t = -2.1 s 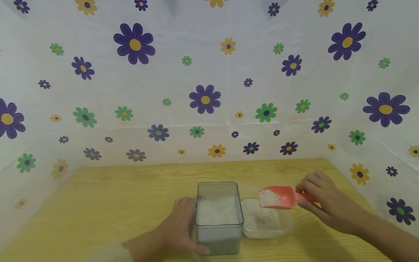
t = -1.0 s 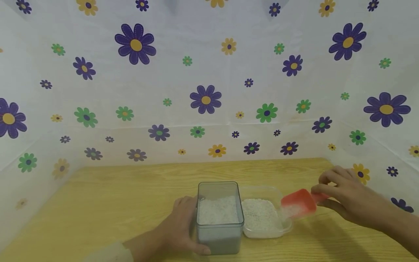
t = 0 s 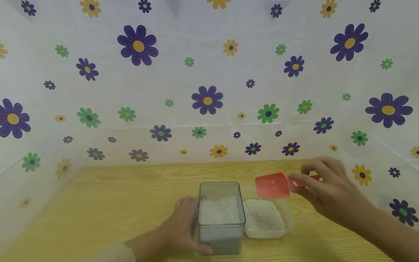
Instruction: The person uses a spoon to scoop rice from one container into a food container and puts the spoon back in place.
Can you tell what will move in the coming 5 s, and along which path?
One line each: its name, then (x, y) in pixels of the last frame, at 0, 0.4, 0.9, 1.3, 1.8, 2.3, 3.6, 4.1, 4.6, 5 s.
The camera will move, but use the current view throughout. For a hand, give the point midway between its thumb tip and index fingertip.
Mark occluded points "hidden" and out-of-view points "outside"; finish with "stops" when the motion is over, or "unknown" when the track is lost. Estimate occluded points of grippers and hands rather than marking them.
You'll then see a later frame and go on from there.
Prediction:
pink plastic scoop: (278, 186) (253, 190) (230, 199) (225, 203) (220, 205) (220, 205) (229, 197) (241, 186) (265, 183) (283, 185)
right hand: (279, 182) (256, 183) (232, 191) (224, 191) (220, 194) (220, 194) (232, 189) (245, 180) (267, 178) (284, 182)

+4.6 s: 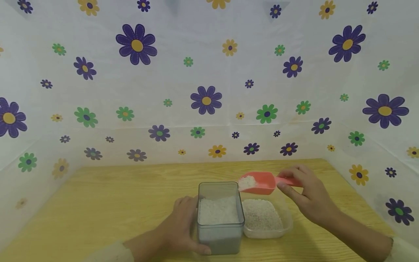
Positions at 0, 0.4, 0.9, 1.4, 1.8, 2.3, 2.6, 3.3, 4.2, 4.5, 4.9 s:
pink plastic scoop: (264, 183) (282, 185) (291, 193) (292, 199) (288, 197) (265, 180) (244, 185) (232, 204) (233, 213) stops
right hand: (266, 178) (282, 182) (290, 190) (291, 196) (287, 195) (267, 179) (245, 179) (225, 180) (229, 196) (232, 198) (233, 195)

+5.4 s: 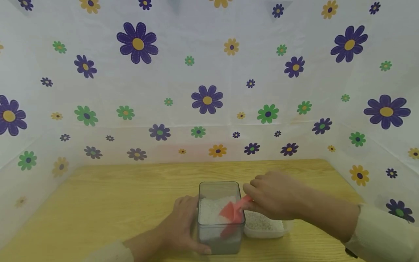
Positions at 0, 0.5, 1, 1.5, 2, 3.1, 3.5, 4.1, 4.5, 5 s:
pink plastic scoop: (233, 213) (231, 214) (226, 215) (224, 212) (226, 211) (232, 199) (237, 197) (257, 187) (272, 185) (273, 199)
right hand: (240, 200) (244, 203) (239, 206) (239, 206) (242, 206) (249, 197) (254, 193) (274, 188) (286, 187) (284, 196)

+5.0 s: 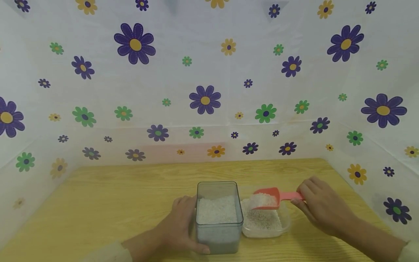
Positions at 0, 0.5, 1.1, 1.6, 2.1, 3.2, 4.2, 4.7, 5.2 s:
pink plastic scoop: (271, 198) (271, 207) (273, 206) (268, 176) (250, 181) (226, 205) (218, 208) (216, 209) (219, 210)
right hand: (282, 195) (279, 199) (281, 196) (281, 173) (263, 174) (229, 192) (222, 195) (223, 196) (228, 197)

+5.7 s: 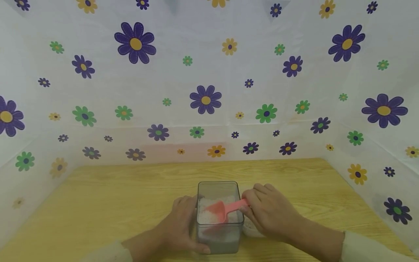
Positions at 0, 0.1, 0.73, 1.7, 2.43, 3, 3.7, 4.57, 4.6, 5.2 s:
pink plastic scoop: (219, 212) (219, 212) (222, 210) (230, 205) (231, 201) (246, 187) (277, 183) (298, 192) stops
right hand: (233, 199) (234, 200) (238, 202) (248, 203) (250, 199) (263, 189) (292, 187) (309, 189) stops

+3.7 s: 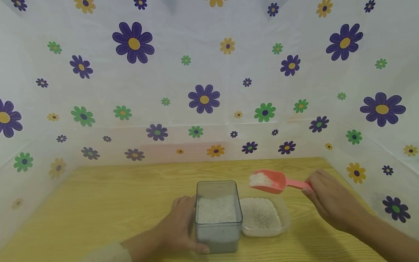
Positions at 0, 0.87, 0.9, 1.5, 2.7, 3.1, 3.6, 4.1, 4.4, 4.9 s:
pink plastic scoop: (276, 182) (297, 191) (297, 191) (298, 191) (299, 204) (287, 193) (251, 184) (231, 205) (228, 212) (222, 217)
right hand: (290, 186) (308, 188) (308, 188) (307, 186) (305, 191) (298, 183) (267, 173) (239, 189) (234, 196) (232, 204)

